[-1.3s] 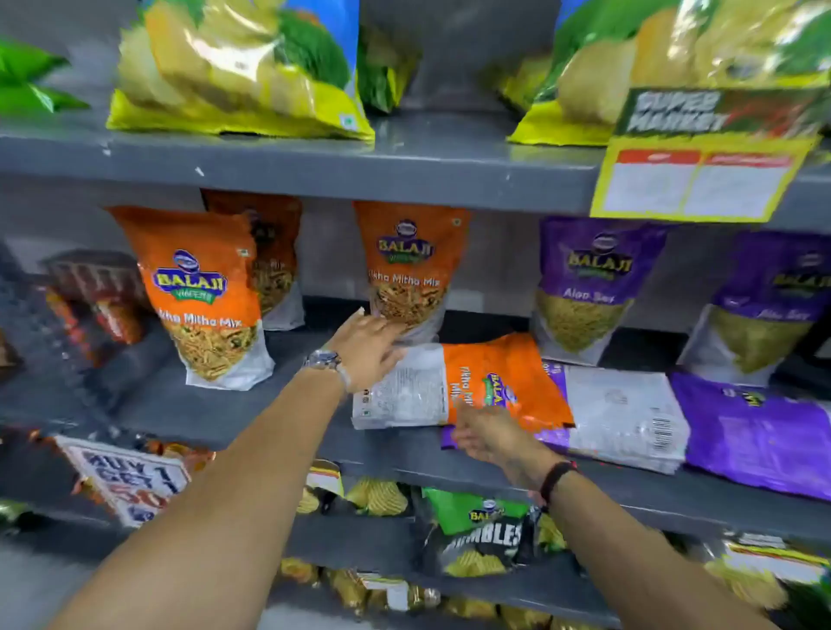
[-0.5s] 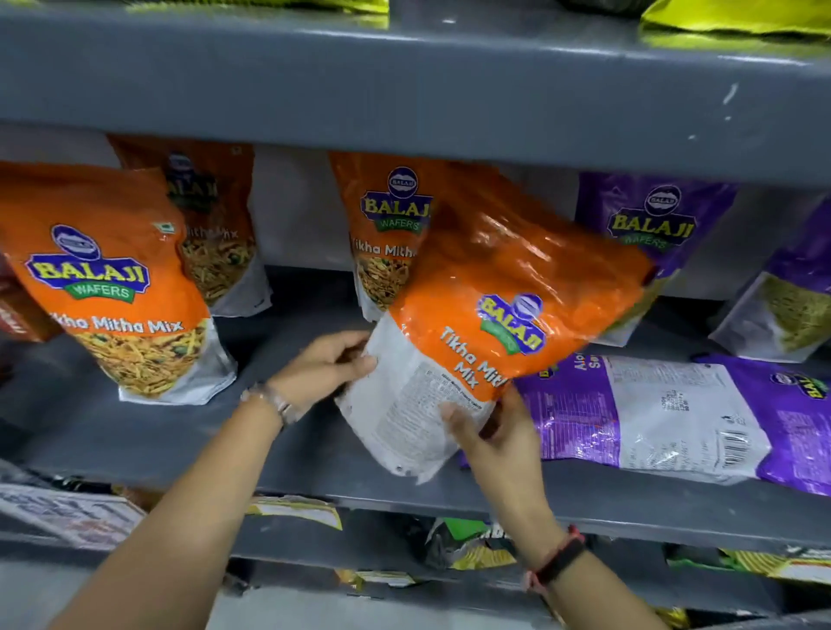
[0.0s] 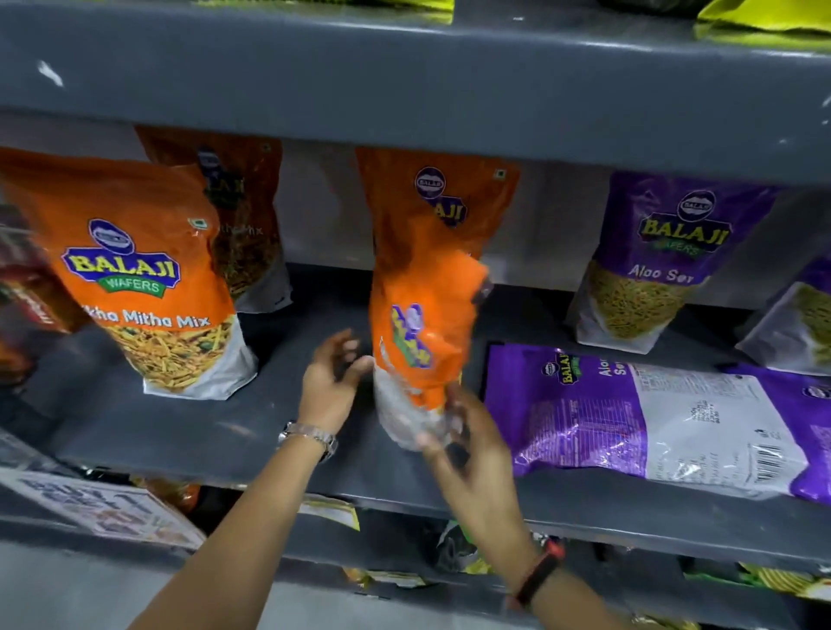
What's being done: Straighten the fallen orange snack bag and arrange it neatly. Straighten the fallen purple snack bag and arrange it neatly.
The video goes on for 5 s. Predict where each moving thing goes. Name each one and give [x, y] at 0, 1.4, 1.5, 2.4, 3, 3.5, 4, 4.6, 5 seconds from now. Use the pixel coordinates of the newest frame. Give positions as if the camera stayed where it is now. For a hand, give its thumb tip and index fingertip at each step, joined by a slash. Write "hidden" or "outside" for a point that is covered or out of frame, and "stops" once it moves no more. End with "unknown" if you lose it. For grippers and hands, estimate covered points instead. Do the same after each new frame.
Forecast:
orange Balaji Tikha Mitha Mix bag: [422, 338] [398, 305] stops
purple Balaji Aloo Sev bag: [643, 420] [622, 417] [617, 419] [637, 326] [680, 352] [643, 332] [684, 343] stops
purple Balaji Aloo Sev bag: [799, 429] [799, 429] [799, 429] [799, 429] [799, 429] [799, 429] [799, 429] outside outside
left hand: [365, 356]/[353, 332] [600, 477]/[595, 505] [614, 465]/[611, 496] [601, 359]/[577, 350] [645, 429]/[578, 390] [581, 434]/[565, 382] [653, 410]/[554, 356] outside outside
right hand: [420, 432]/[435, 388] [656, 360]/[650, 364] [662, 370]/[655, 380] [660, 431]/[676, 381] [735, 407]/[705, 385] [655, 435]/[673, 381] [721, 402]/[753, 352] outside outside

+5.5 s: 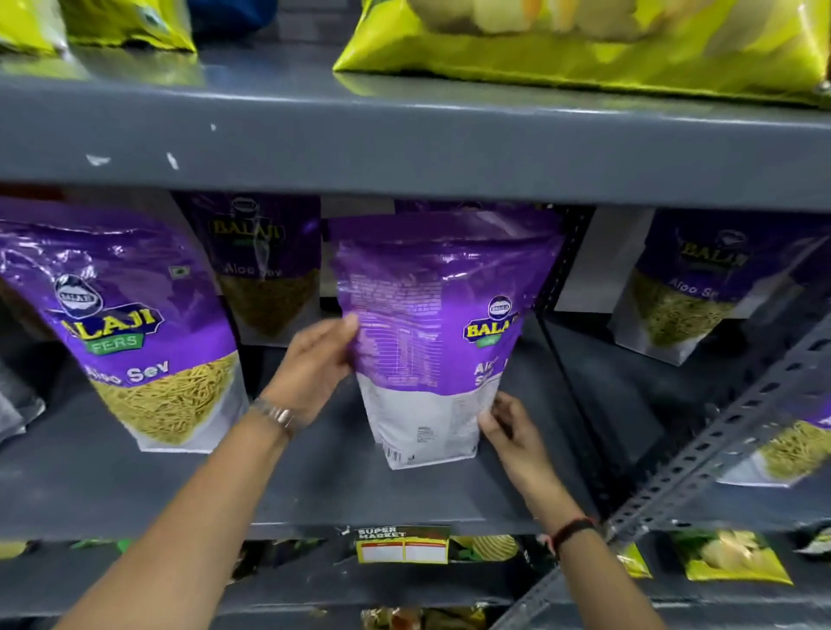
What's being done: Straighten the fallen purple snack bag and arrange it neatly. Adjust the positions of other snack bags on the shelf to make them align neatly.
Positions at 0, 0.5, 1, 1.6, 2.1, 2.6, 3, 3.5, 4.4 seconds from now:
purple Balaji Aloo Sev bag: [123, 331] [123, 331] [123, 331] [123, 331] [123, 331] [123, 331] [123, 331] [123, 331] [230, 343]
purple Balaji Aloo Sev bag: [435, 338] [461, 340] [435, 349] [435, 332] [445, 331] [474, 345] [484, 355] stops
left hand: [369, 315]/[376, 336] [390, 427]/[372, 381] [434, 455]/[390, 370] [379, 428]/[381, 403] [401, 440]/[394, 410] [428, 464]/[408, 425] [410, 458]/[383, 411] [141, 446]/[101, 400] [210, 466]/[194, 423]
right hand: [474, 418]/[478, 396] [447, 457]/[472, 424] [474, 409]/[450, 386] [462, 414]/[485, 382] [464, 452]/[482, 407] [489, 469]/[509, 423] [489, 467]/[520, 435] [214, 465]/[269, 398] [257, 465]/[283, 408]

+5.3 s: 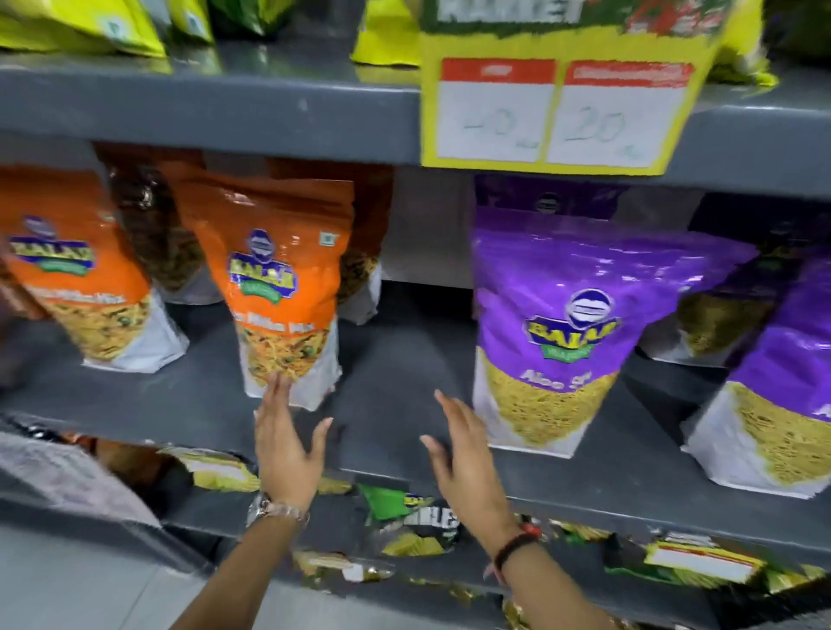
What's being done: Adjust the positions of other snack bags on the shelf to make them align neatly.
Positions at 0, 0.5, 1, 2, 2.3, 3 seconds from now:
orange Balaji Tikha Mitha Mix bag: [273, 286] [296, 293] [312, 301] [286, 297] stops
orange Balaji Tikha Mitha Mix bag: [75, 270] [75, 270] [75, 270] [75, 270] [75, 270] [126, 280]
left hand: [332, 406]/[291, 378] [282, 399]/[272, 353] [283, 411]/[271, 366] [193, 397]/[172, 358] [75, 369]/[35, 346] [112, 369]/[94, 324]
right hand: [423, 432]/[434, 390] [288, 405]/[326, 364] [310, 418]/[339, 377] [252, 406]/[285, 367] [158, 385]/[193, 346] [129, 382]/[168, 351]

